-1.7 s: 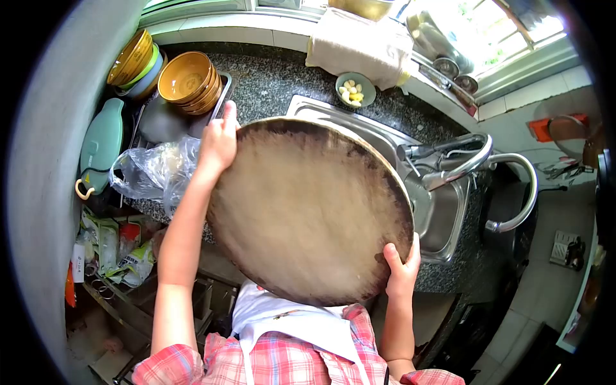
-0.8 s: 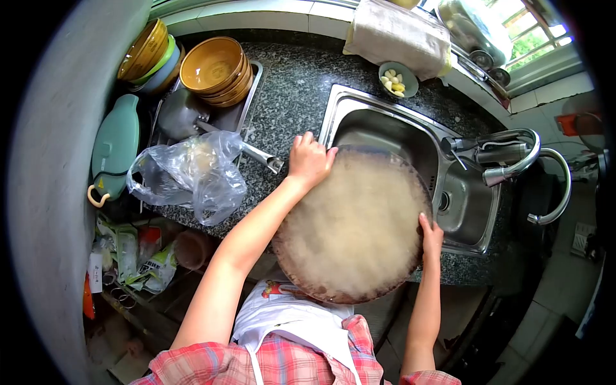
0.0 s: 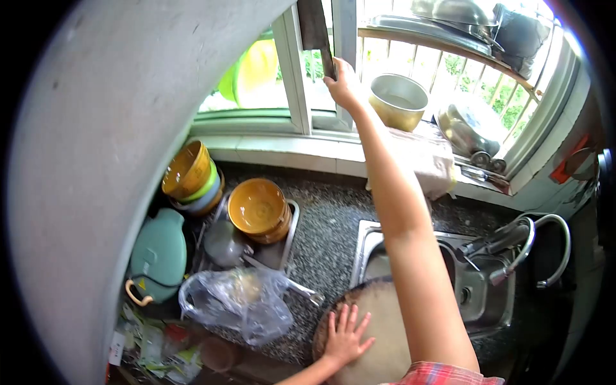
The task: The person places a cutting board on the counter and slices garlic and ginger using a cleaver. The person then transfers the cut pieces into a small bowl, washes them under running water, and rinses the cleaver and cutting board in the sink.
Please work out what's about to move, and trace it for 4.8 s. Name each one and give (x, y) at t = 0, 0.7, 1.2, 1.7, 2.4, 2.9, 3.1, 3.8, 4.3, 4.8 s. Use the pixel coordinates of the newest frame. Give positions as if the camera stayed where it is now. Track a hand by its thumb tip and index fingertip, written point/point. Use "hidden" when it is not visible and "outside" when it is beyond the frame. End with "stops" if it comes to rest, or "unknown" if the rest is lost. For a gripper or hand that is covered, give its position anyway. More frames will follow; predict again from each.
steel cleaver: (314, 27) (340, 12) (331, 10) (393, 179) (408, 327) (416, 325) (416, 325) (416, 325) (421, 350) (409, 367)
small blue-green bowl: (416, 208) (416, 208) (416, 208) (416, 208) (416, 208) (393, 284) (378, 307) stops
peeled garlic clove: hidden hidden hidden hidden hidden hidden hidden (380, 352) (396, 351) (395, 351)
right hand: (323, 77)/(335, 59) (356, 20)/(374, 21) (353, 2)/(362, 1) unknown

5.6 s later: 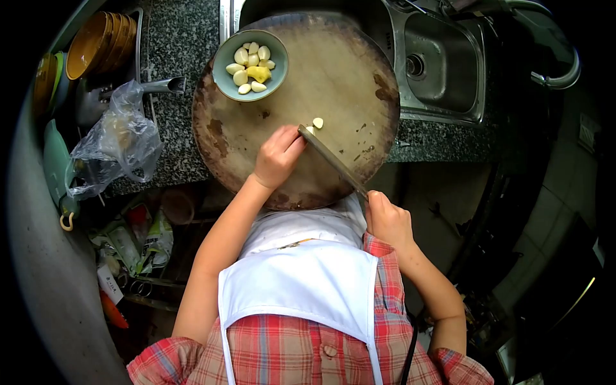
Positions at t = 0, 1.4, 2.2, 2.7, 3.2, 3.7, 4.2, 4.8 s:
steel cleaver: (333, 160) (356, 117) (334, 137) (334, 147) (331, 148) (336, 138) (332, 111) (364, 92)
left hand: (301, 144)/(303, 138) (322, 136)/(319, 131) (309, 144)/(316, 136) (307, 139)/(309, 131) (305, 142)/(308, 135) (314, 138)/(317, 131) (309, 144)/(316, 134) (254, 85)/(252, 86)
right hand: (369, 206)/(372, 200) (371, 170)/(374, 164) (372, 183)/(375, 180) (370, 194)/(375, 190) (366, 200)/(369, 195) (367, 192)/(372, 188) (354, 166)/(362, 161) (379, 146)/(383, 135)

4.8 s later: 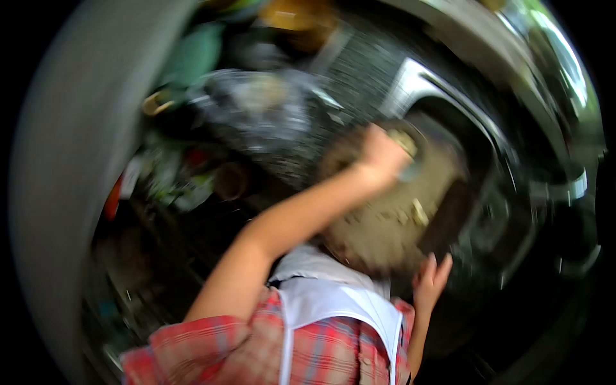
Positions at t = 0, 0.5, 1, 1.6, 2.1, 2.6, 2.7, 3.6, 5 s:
steel cleaver: (447, 218) (437, 213) (434, 228) (406, 231) (412, 230) (440, 238) (441, 238) (396, 238) (410, 236)
peeled garlic clove: hidden hidden hidden hidden hidden hidden (393, 162) (399, 215) hidden
left hand: (389, 163)/(387, 162) (402, 220)/(398, 222) (411, 219)/(410, 215) (393, 217)/(394, 216) (394, 209)/(398, 207) (392, 162)/(390, 152) (391, 171)/(394, 160) (387, 219)/(388, 217) (381, 221)/(385, 215)
right hand: (432, 257)/(437, 251) (425, 238)/(439, 219) (416, 249)/(426, 232) (404, 277)/(409, 277) (406, 270)/(411, 270) (421, 274)/(421, 278) (421, 275)/(421, 279) (394, 279)/(399, 281) (400, 276)/(404, 276)

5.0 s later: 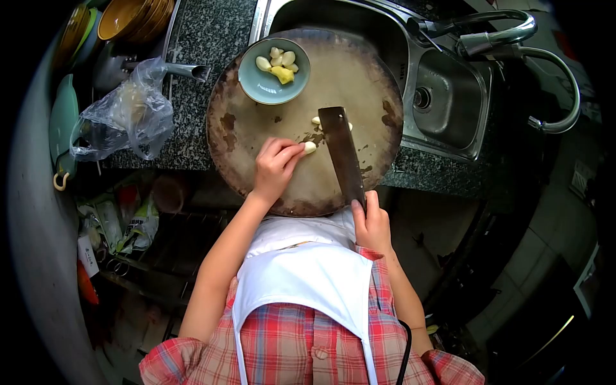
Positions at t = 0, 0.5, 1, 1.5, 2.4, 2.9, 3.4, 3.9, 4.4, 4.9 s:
steel cleaver: (342, 154) (324, 168) (326, 157) (378, 150) (366, 156) (377, 159) (398, 171) (393, 164) (383, 151) (385, 153)
peeled garlic clove: (308, 147) (307, 146) (306, 149) (325, 144) stops
left hand: (301, 154)/(301, 146) (303, 153)/(300, 151) (301, 154)/(299, 152) (317, 144)/(299, 144) (308, 144)/(303, 139) (351, 36)/(362, 25) (348, 31)/(355, 21) (331, 18)/(328, 10) (284, 78)/(292, 70) (265, 69)/(264, 66)
right hand: (353, 203)/(359, 201) (345, 215)/(352, 213) (338, 206)/(347, 204) (374, 200)/(377, 206) (367, 207)/(370, 207) (376, 208)/(378, 207) (390, 217)/(390, 218) (390, 214)/(393, 211) (383, 202)/(384, 207) (379, 204)/(380, 207)

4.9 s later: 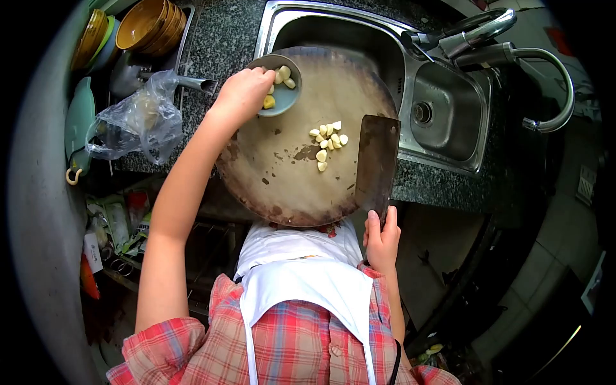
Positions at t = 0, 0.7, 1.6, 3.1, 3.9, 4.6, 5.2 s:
steel cleaver: (377, 163) (373, 164) (310, 171) (374, 147) (325, 170) (311, 169) (372, 152)
peeled garlic clove: hidden (308, 134) (308, 159) hidden hidden hidden hidden
left hand: (265, 84)/(264, 81) (301, 134)/(302, 127) (291, 169)/(297, 163) (283, 80)/(277, 68) (305, 166)/(302, 159) (295, 165)/(295, 161) (287, 93)/(280, 84)
right hand: (372, 212)/(373, 216) (369, 212)/(371, 217) (332, 214)/(339, 214) (367, 197)/(368, 202) (339, 218)/(347, 218) (325, 217)/(332, 216) (368, 206)/(372, 206)

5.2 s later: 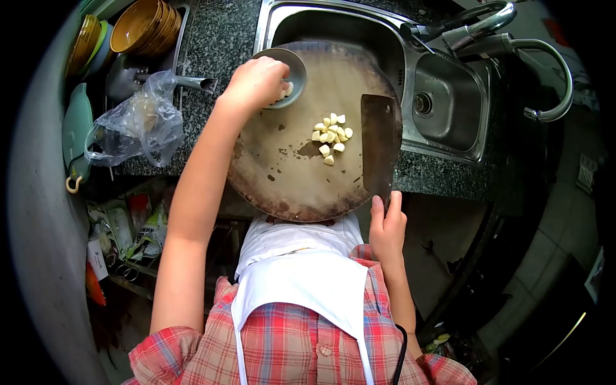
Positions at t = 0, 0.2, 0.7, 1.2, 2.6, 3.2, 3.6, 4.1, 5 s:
steel cleaver: (378, 144) (373, 149) (329, 167) (304, 167) (321, 175) (327, 167) (320, 176) (348, 151) (380, 144)
peeled garlic clove: hidden hidden (279, 87) (279, 87) (310, 154) (308, 154) (308, 154) (320, 151) hidden
left hand: (290, 88)/(283, 79) (282, 81)/(283, 78) (302, 162)/(300, 159) (300, 164)/(297, 161) (303, 164)/(301, 159) (300, 161)/(303, 157) (300, 165)/(301, 160) (310, 158)/(316, 152) (279, 79)/(278, 75)
right hand: (376, 199)/(380, 199) (372, 203)/(376, 203) (344, 214)/(352, 212) (328, 212)/(336, 212) (344, 220)/(351, 218) (345, 213)/(353, 212) (347, 220)/(355, 218) (355, 201)/(360, 200) (378, 198)/(381, 197)

